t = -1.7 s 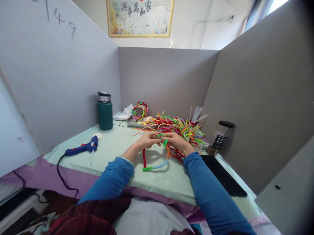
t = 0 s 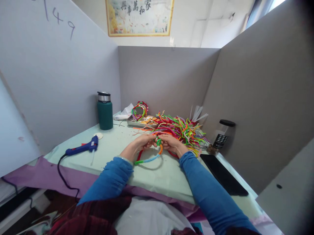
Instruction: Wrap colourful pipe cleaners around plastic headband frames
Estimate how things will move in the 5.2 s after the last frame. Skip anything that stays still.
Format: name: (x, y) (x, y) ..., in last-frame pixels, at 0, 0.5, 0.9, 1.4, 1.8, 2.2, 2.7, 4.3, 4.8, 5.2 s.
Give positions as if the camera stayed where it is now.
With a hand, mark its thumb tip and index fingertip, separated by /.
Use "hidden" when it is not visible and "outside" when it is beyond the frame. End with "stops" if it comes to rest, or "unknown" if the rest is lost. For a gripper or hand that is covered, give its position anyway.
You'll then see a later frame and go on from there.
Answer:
multicolour pipe-cleaner-wrapped headband with green decoration: (151, 150) (150, 150) (149, 151) (149, 149) (149, 146) (148, 145) (149, 144) (154, 145) stops
left hand: (158, 136)/(157, 142) (158, 135)/(156, 141) (155, 140)/(152, 146) (158, 142)/(155, 144) (159, 135)/(156, 139) (160, 136)/(155, 141) (155, 134)/(155, 133) (156, 132)/(154, 133) stops
right hand: (158, 138)/(159, 140) (158, 136)/(159, 138) (157, 144)/(155, 141) (157, 140)/(157, 142) (158, 134)/(158, 138) (157, 137)/(158, 139) (161, 134)/(164, 138) (156, 133)/(157, 136) (157, 133)/(158, 134) (158, 132)/(160, 133)

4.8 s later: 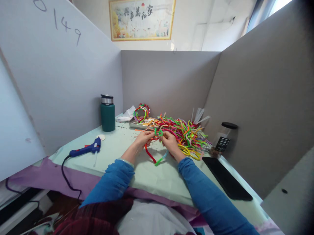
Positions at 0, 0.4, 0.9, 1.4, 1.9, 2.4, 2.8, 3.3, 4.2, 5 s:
multicolour pipe-cleaner-wrapped headband with green decoration: (156, 148) (156, 147) (156, 143) (157, 135) (157, 137) (156, 139) (156, 140) (158, 138) (157, 144) (157, 145)
left hand: (158, 133)/(156, 137) (156, 133)/(156, 134) (154, 131)/(154, 129) (152, 131)/(154, 127) (156, 131)/(156, 130) (156, 131)/(155, 132) (157, 132)/(154, 135) (158, 130)/(156, 130) (156, 132)/(157, 131) (157, 133)/(157, 133)
right hand: (159, 135)/(160, 136) (159, 134)/(162, 135) (160, 135)/(160, 139) (165, 132)/(162, 131) (162, 134)/(161, 129) (163, 134)/(159, 131) (160, 133)/(160, 135) (163, 131)/(166, 135) (160, 133)/(159, 133) (160, 133)/(160, 135)

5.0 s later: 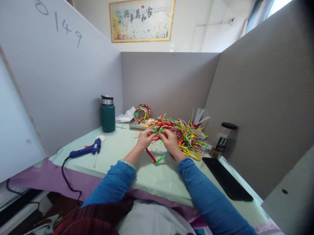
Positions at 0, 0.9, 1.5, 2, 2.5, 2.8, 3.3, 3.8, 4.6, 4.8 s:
multicolour pipe-cleaner-wrapped headband with green decoration: (157, 146) (157, 146) (158, 143) (158, 147) (158, 148) (158, 146) (159, 137) (153, 134) (158, 139) (158, 139)
left hand: (157, 134)/(157, 133) (156, 134)/(156, 133) (156, 132)/(153, 128) (157, 133)/(157, 135) (157, 133)/(156, 135) (156, 132)/(157, 134) (153, 128)/(150, 130) (156, 129)/(157, 130) (158, 132)/(155, 138) (158, 132)/(157, 134)
right hand: (160, 134)/(160, 136) (160, 135)/(159, 135) (162, 133)/(160, 133) (159, 135)/(157, 134) (159, 136)/(157, 135) (161, 134)/(161, 133) (166, 129)/(165, 128) (152, 140)/(151, 130) (159, 133)/(160, 129) (161, 131)/(160, 128)

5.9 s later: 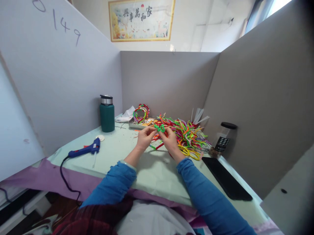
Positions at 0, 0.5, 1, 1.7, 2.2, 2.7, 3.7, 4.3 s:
left hand: (158, 131)/(156, 131) (158, 130)/(156, 131) (157, 132)/(152, 129) (157, 131)/(155, 136) (158, 134)/(155, 138) (159, 133)/(156, 138) (160, 135)/(158, 134) (161, 136)/(160, 136)
right hand: (160, 131)/(161, 132) (159, 131)/(160, 132) (158, 133)/(160, 134) (161, 133)/(160, 130) (161, 134)/(159, 133) (162, 132)/(160, 132) (162, 133)/(164, 138) (161, 135)/(162, 137)

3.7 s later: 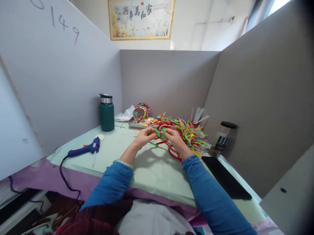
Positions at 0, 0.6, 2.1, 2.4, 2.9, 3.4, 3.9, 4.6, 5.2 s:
left hand: (159, 135)/(158, 133) (161, 136)/(160, 135) (157, 130)/(155, 131) (158, 130)/(154, 129) (157, 131)/(157, 131) (158, 133)/(156, 129) (152, 129)/(150, 127) (155, 130)/(156, 129) (154, 127)/(158, 132)
right hand: (162, 132)/(164, 137) (161, 134)/(162, 137) (161, 130)/(163, 135) (160, 131)/(161, 128) (161, 131)/(160, 131) (160, 133)/(161, 131) (161, 133)/(160, 136) (166, 130)/(163, 130) (161, 135)/(161, 138)

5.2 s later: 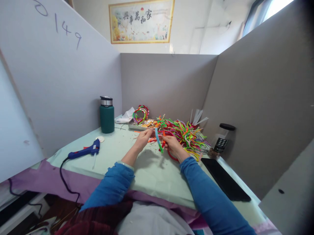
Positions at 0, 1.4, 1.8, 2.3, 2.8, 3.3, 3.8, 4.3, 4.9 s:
multicolour pipe-cleaner-wrapped headband with green decoration: (158, 140) (159, 129) (156, 130) (155, 137) (154, 139) (153, 140) (153, 139) (156, 134) (155, 137)
left hand: (154, 129)/(157, 134) (156, 137)/(153, 138) (158, 140)/(153, 139) (149, 132)/(149, 134) (149, 130)/(147, 125) (148, 130)/(148, 128) (148, 129)/(147, 125) (147, 131)/(149, 135) (149, 133)/(150, 137)

